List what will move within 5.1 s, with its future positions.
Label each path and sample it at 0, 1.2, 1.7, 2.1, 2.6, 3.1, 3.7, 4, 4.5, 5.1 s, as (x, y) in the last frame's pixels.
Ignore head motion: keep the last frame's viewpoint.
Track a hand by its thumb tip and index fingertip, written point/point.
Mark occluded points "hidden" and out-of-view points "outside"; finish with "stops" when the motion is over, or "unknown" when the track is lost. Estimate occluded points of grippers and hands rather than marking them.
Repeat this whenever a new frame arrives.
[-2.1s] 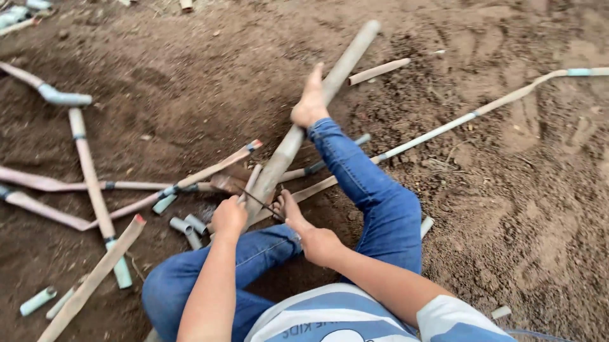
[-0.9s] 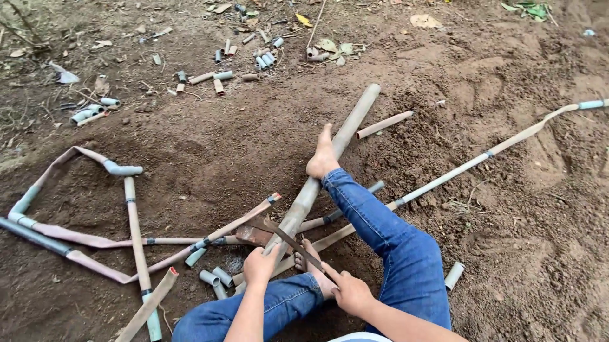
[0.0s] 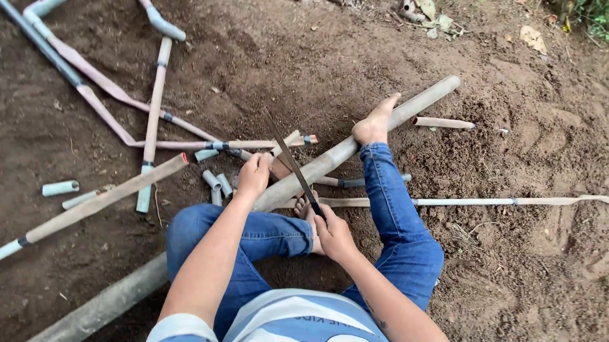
long knife with dark handle: (295, 168) (297, 184) (303, 178) (290, 167) (287, 169) (295, 171) (299, 194) (297, 197) stops
short beige hose piece: (285, 143) (294, 138) (291, 167) (270, 158) (269, 164) (277, 163) (297, 174) stops
left hand: (266, 152)/(266, 155) (274, 146)/(276, 165) (277, 152)/(280, 174) (259, 146)/(274, 168) (257, 148)/(277, 172) (272, 149)/(284, 155) (275, 174)/(270, 175) (281, 186)/(275, 181) stops
right hand: (366, 129)/(394, 98) (319, 224)/(310, 242) (313, 225)/(314, 206) (316, 221)/(304, 242) (317, 224)/(305, 242) (321, 223)/(310, 239) (319, 231)/(312, 244) (317, 235)/(310, 245) (319, 237)/(313, 247) (321, 238)/(314, 251)

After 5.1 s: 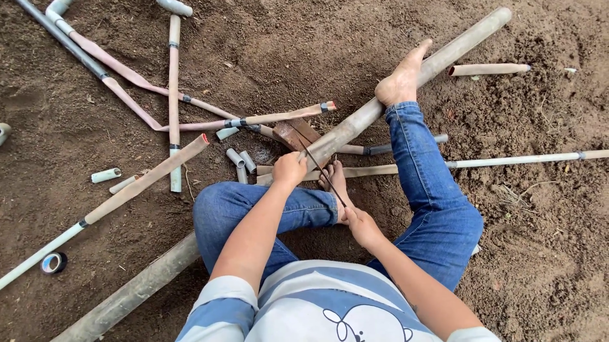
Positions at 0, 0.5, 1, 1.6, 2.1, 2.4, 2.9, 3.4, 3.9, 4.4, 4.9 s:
long knife with dark handle: (322, 172) (348, 98) (406, 86) (332, 131) (321, 162) (319, 164) (323, 169) (322, 169) (319, 159) (314, 158) (314, 155)
short beige hose piece: (318, 145) (309, 142) (320, 152) (319, 146) (322, 149) (323, 147) (319, 146) (303, 135) (328, 153) (325, 150) (322, 144)
right hand: (348, 209)/(342, 222) (358, 181)/(344, 189) (360, 172)/(350, 172) (342, 181)/(335, 191) (347, 210)/(346, 190) (348, 213)/(341, 190) (356, 220)/(348, 196) (356, 224)/(349, 198) (340, 199)/(335, 173) stops

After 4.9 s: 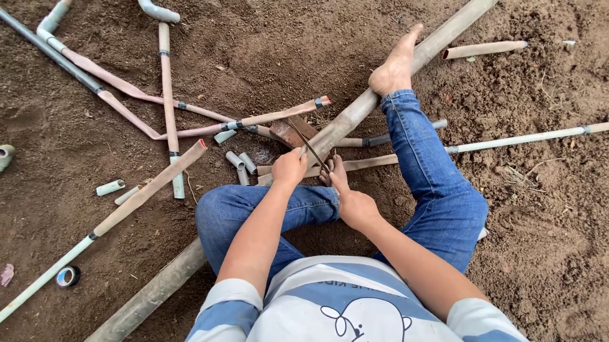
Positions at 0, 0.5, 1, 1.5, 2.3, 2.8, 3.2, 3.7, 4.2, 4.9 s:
long knife with dark handle: (312, 151) (308, 150) (306, 149) (305, 150) (307, 150) (308, 153) (302, 147) (300, 148) stops
short beige hose piece: (320, 139) (317, 137) (315, 137) (313, 134) (312, 131) (311, 137) (309, 133) (306, 134) stops
left hand: (304, 156)/(299, 150) (303, 156)/(297, 151) (301, 155)/(294, 150) (299, 155)/(292, 149) (298, 154)/(292, 148) (299, 157)/(293, 152) (296, 155)/(292, 156) (292, 156)/(290, 159) (291, 156)/(289, 157) (288, 154)/(285, 157)
right hand: (338, 193)/(334, 168) (337, 192)/(331, 168) (331, 193)/(323, 165) (331, 196)/(327, 168) (332, 207)/(332, 173) (327, 205)/(325, 167) (326, 201)/(323, 167) (322, 202)/(320, 167) (326, 208)/(319, 171) (325, 208)/(319, 173)

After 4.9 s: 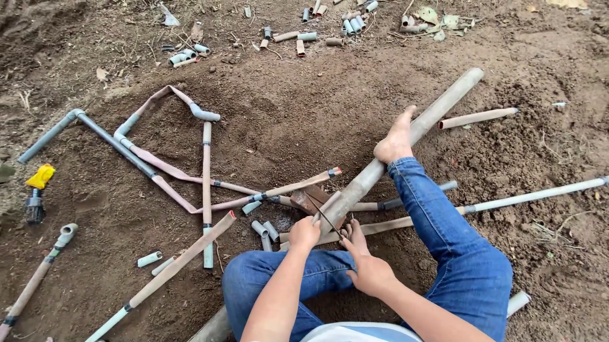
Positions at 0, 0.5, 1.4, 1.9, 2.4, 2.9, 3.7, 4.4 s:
right hand: (353, 275)/(345, 239) (350, 270)/(345, 234) (356, 291)/(348, 249) (358, 280)/(350, 242) (357, 283)/(350, 244) (356, 281)/(350, 242) (351, 270)/(342, 235) (347, 277)/(340, 240)

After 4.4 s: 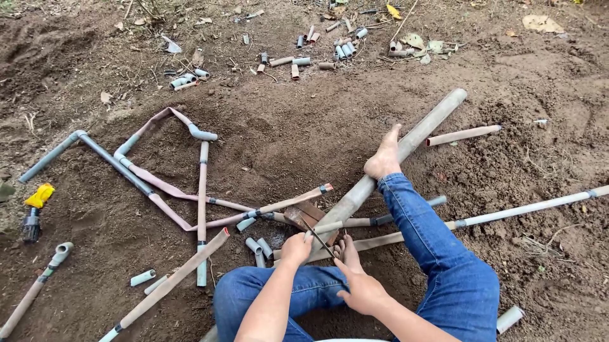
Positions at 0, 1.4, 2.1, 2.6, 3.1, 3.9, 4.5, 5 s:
long knife with dark handle: (320, 240) (321, 240) (326, 251) (324, 248) (331, 253) (334, 268) (339, 259) (340, 255)
short beige hose piece: (326, 228) hidden (321, 204) stops
small gray pipe connector: hidden (304, 238) (300, 238) (299, 235) (288, 238) (271, 243) stops
left hand: (310, 236)/(307, 242) (306, 241)/(303, 241) (299, 244)/(295, 240) (301, 241)/(297, 230) (306, 238)/(302, 229) (256, 232)/(255, 229) (222, 266)/(207, 254) (228, 271)/(215, 270)
right hand: (342, 295)/(336, 258) (340, 296)/(336, 258) (351, 307)/(346, 274) (352, 303)/(347, 272) (357, 304)/(361, 275) (357, 319)/(365, 300) (360, 315)/(370, 300) (360, 312)/(370, 297)

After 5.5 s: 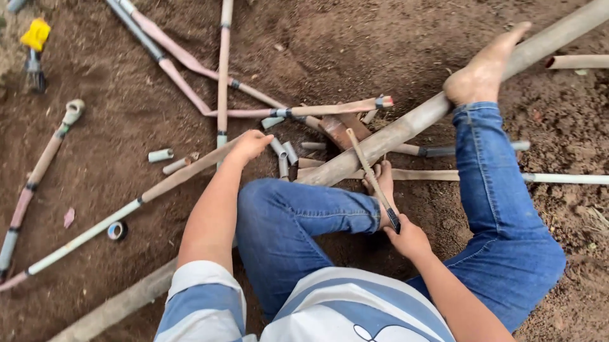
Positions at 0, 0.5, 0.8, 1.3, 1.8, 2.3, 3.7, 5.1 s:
long knife with dark handle: (371, 177) (365, 173) (378, 171) (401, 179) (378, 188) (379, 174) (406, 151) hidden
bent pink hose with blue-gray pipe and taped orange tip: (245, 113) (245, 113) (250, 115) (250, 116) (250, 120) (237, 151) (241, 176) (195, 148)
straight pink hose with pale blue end: (224, 76) (224, 76) (224, 76) (224, 76) (224, 76) (196, 127) (191, 168) hidden
left hand: (272, 138)/(268, 144) (338, 124)/(344, 96) (330, 120)/(337, 108) (328, 125)/(322, 111) (334, 136)/(321, 121) (355, 134)/(327, 150) (333, 135)/(325, 134) (319, 137)/(308, 132)
right hand: (386, 231)/(397, 219) (386, 222)/(392, 213) (393, 207)/(395, 211) (402, 201)/(397, 210) (391, 212)/(390, 214) (399, 169)/(390, 166) (411, 207)/(418, 184) (485, 226)/(488, 218)

